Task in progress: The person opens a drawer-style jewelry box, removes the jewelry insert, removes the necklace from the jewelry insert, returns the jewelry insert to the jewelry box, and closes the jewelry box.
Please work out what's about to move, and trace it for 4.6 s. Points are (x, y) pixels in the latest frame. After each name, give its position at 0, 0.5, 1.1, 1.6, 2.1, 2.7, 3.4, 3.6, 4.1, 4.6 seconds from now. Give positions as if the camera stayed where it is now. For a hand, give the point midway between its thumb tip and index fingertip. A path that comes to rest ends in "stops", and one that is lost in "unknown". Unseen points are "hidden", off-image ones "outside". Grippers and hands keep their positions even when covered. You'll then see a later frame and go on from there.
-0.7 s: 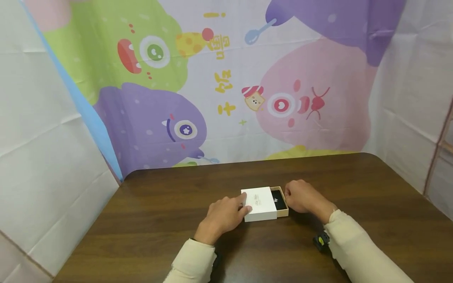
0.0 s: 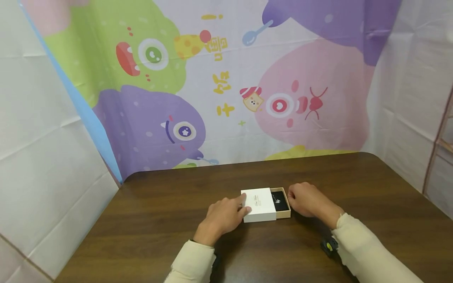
right hand: (286, 197) (288, 197) (289, 197) (291, 197) (293, 197) (293, 197) stops

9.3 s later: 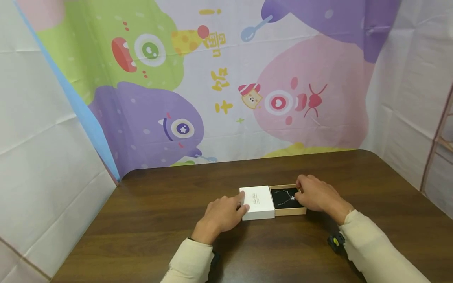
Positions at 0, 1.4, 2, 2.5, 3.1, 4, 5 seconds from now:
right hand: (290, 189) (288, 194) (288, 196) (289, 198) (292, 197) (291, 198) (290, 194)

